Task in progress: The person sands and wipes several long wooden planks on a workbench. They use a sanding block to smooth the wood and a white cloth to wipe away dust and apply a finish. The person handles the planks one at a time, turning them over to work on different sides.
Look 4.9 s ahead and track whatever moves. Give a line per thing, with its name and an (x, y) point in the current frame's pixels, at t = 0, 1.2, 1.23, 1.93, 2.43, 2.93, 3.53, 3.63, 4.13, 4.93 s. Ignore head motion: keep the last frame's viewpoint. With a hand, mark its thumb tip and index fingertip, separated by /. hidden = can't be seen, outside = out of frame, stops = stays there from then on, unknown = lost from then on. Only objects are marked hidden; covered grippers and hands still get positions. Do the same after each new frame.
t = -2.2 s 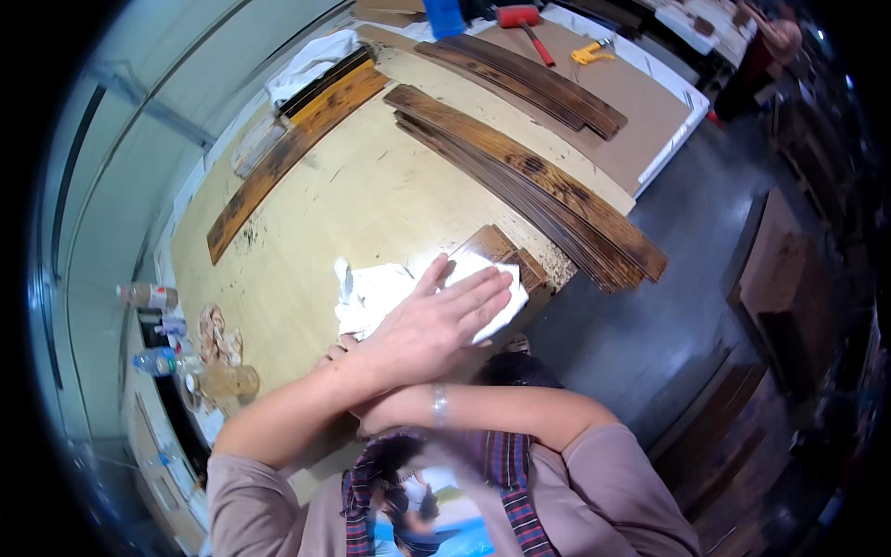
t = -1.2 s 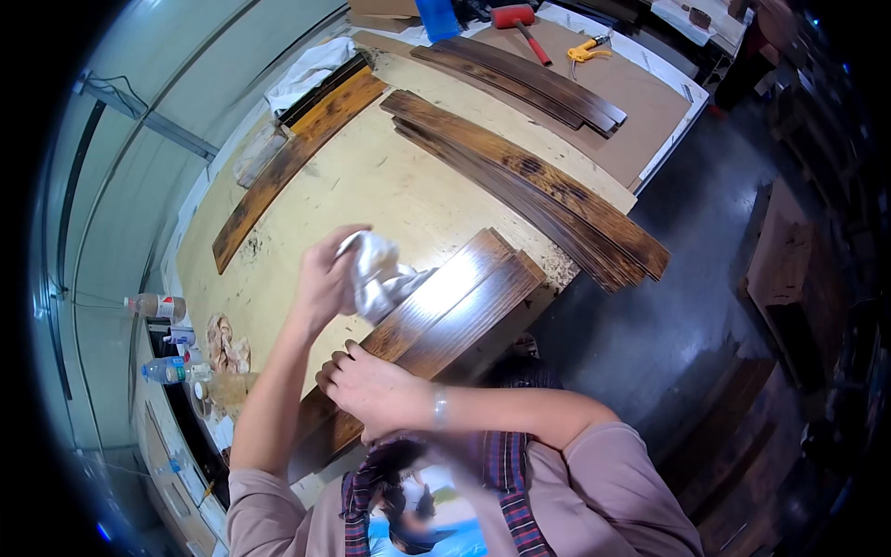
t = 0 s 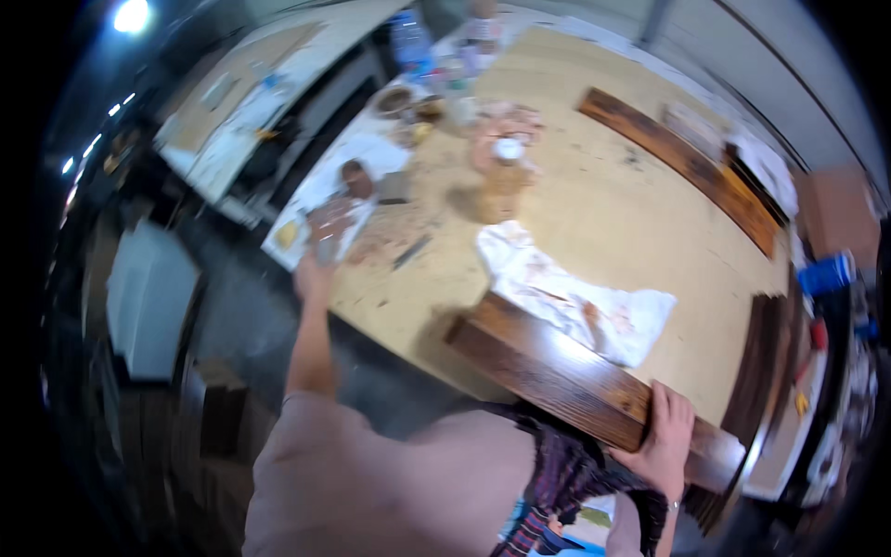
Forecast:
stained white cloth: (574, 297) (574, 297) (574, 297) (574, 297) (574, 297) (574, 297) (568, 285) (594, 264) (708, 439) (720, 365)
small gray sanding block: (326, 248) (749, 478) (747, 482) (743, 333) (306, 248) (324, 258) stops
left hand: (327, 259)/(313, 250) (725, 464)/(741, 470) (726, 465)/(742, 471) (714, 313)/(721, 298) (312, 231)/(314, 235) (415, 214)/(412, 200) (539, 258)/(551, 256) (597, 257)/(610, 252) (711, 469)/(721, 474) (733, 369)/(752, 375)
right hand: (610, 448)/(655, 383) (599, 440)/(631, 381) (599, 440)/(632, 381) (591, 433)/(643, 377) (608, 448)/(652, 380) (608, 444)/(652, 379) (602, 435)/(645, 382) (596, 440)/(642, 383) (610, 429)/(632, 389) (591, 407)/(630, 369)

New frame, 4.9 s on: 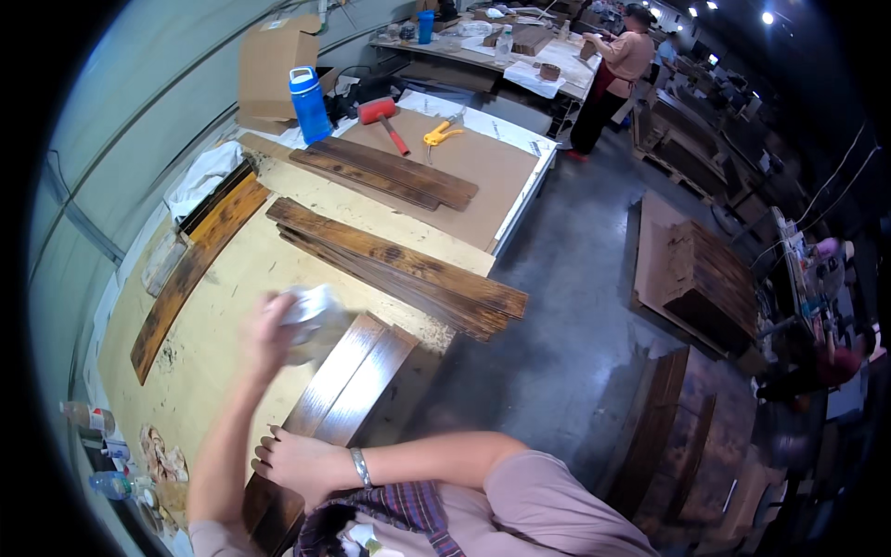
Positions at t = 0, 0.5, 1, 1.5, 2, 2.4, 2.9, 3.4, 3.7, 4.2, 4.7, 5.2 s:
stained white cloth: (312, 315) (187, 467) stops
double stack of glossy wooden planks: (327, 411) (327, 411) (340, 454) (334, 468) (328, 474) (314, 472) (291, 469) (296, 461) (319, 444) (342, 458) (345, 462) (347, 475)
left hand: (290, 324)/(294, 300) (172, 492)/(163, 481) outside/(268, 551) outside/(273, 547) (270, 546)/(274, 534) outside (315, 515)/(309, 501) (303, 536)/(307, 528) (261, 549)/(268, 534) (266, 552)/(270, 537) (278, 550)/(282, 538) (251, 544)/(263, 523)
right hand: (299, 499)/(266, 462) (292, 453)/(264, 388) (387, 287)/(382, 318) (394, 287)/(387, 324) (400, 276)/(398, 313) (238, 292)/(255, 318) (239, 522)/(258, 517) (234, 458)/(265, 465) (317, 270)/(359, 278) (415, 261)/(411, 296) (405, 277)/(405, 308) (392, 277)/(385, 323)

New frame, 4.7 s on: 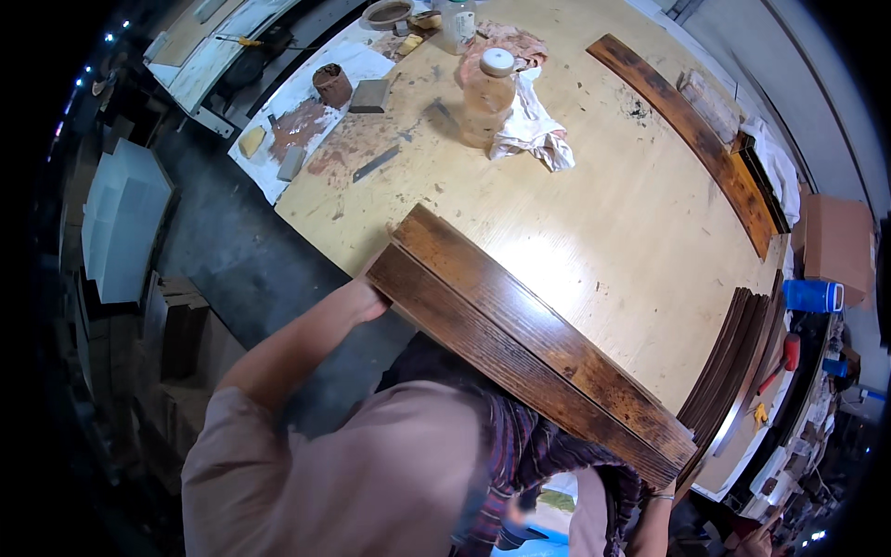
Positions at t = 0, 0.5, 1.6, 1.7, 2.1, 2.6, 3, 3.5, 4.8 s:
double stack of glossy wooden planks: (532, 348) (524, 359) (559, 352) stops
stack of golden-brown knotted planks: (741, 376) (741, 376) (737, 438) (737, 433) (732, 434) (720, 415) (735, 401) (535, 408) (532, 380)
small bundle of dark brown planks: (716, 366) (716, 366) (716, 366) (716, 366) (716, 366) (716, 366) (716, 366) (716, 366) (708, 392)
left hand: (407, 244)/(422, 246) (419, 212)/(446, 226) (636, 228)/(645, 213) (685, 352)/(687, 333) (722, 381)/(749, 406) (722, 375)/(725, 375) (731, 345)/(743, 349) (482, 394)/(525, 378) (550, 461)/(592, 350)
right hand: (694, 438)/(665, 422) (699, 430)/(662, 412) (644, 483)/(686, 491) (641, 479)/(675, 485) (638, 477)/(665, 479) (649, 480)/(672, 478) (694, 491)/(720, 479) (657, 465)/(664, 450) (683, 418)/(686, 418)

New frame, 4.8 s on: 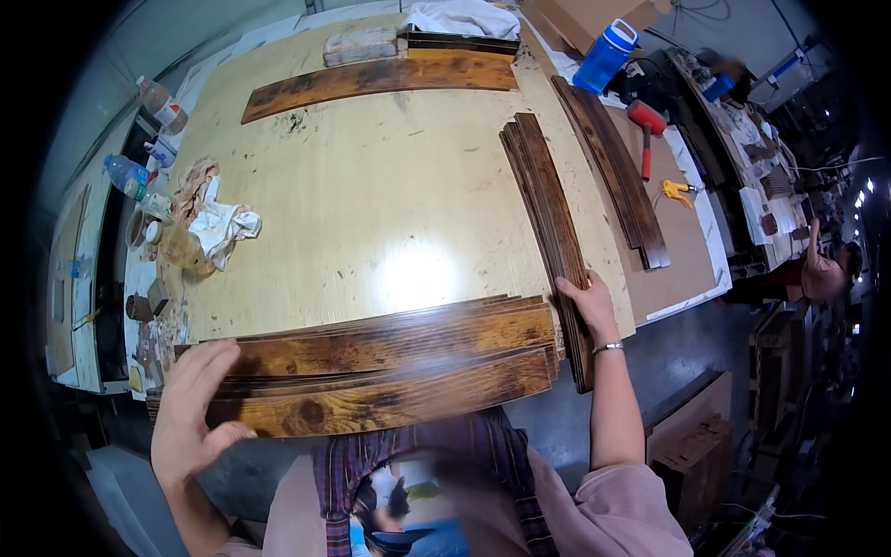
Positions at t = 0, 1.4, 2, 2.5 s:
small bundle of dark brown planks: (554, 237) (568, 279) (509, 185) (270, 194)
left hand: (263, 443)/(229, 350) (561, 202)/(546, 223) (445, 111)/(457, 122) (215, 225)/(223, 201)
right hand: (560, 281)/(576, 274) (611, 389)/(600, 384) (666, 371)/(648, 314) (376, 279)/(343, 221)

